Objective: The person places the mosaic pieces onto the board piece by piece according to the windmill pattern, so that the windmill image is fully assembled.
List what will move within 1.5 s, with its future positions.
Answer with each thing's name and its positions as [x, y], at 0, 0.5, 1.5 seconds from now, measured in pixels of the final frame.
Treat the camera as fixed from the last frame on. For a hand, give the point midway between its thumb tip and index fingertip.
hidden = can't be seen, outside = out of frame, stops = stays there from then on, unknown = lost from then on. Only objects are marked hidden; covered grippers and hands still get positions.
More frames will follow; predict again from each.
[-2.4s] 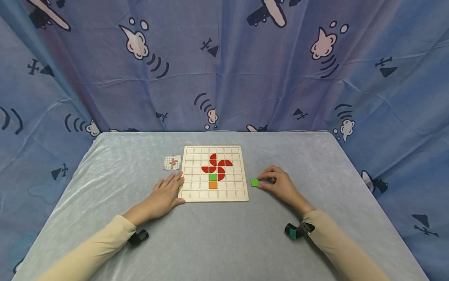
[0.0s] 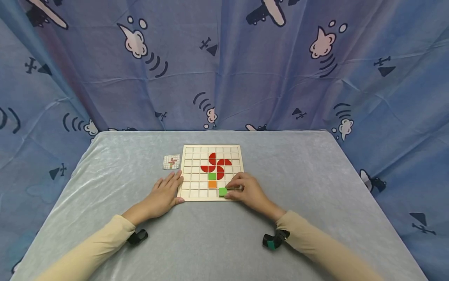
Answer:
green square mosaic tile: [223, 192] [212, 193] hidden
right hand: [232, 192] [223, 194] unknown

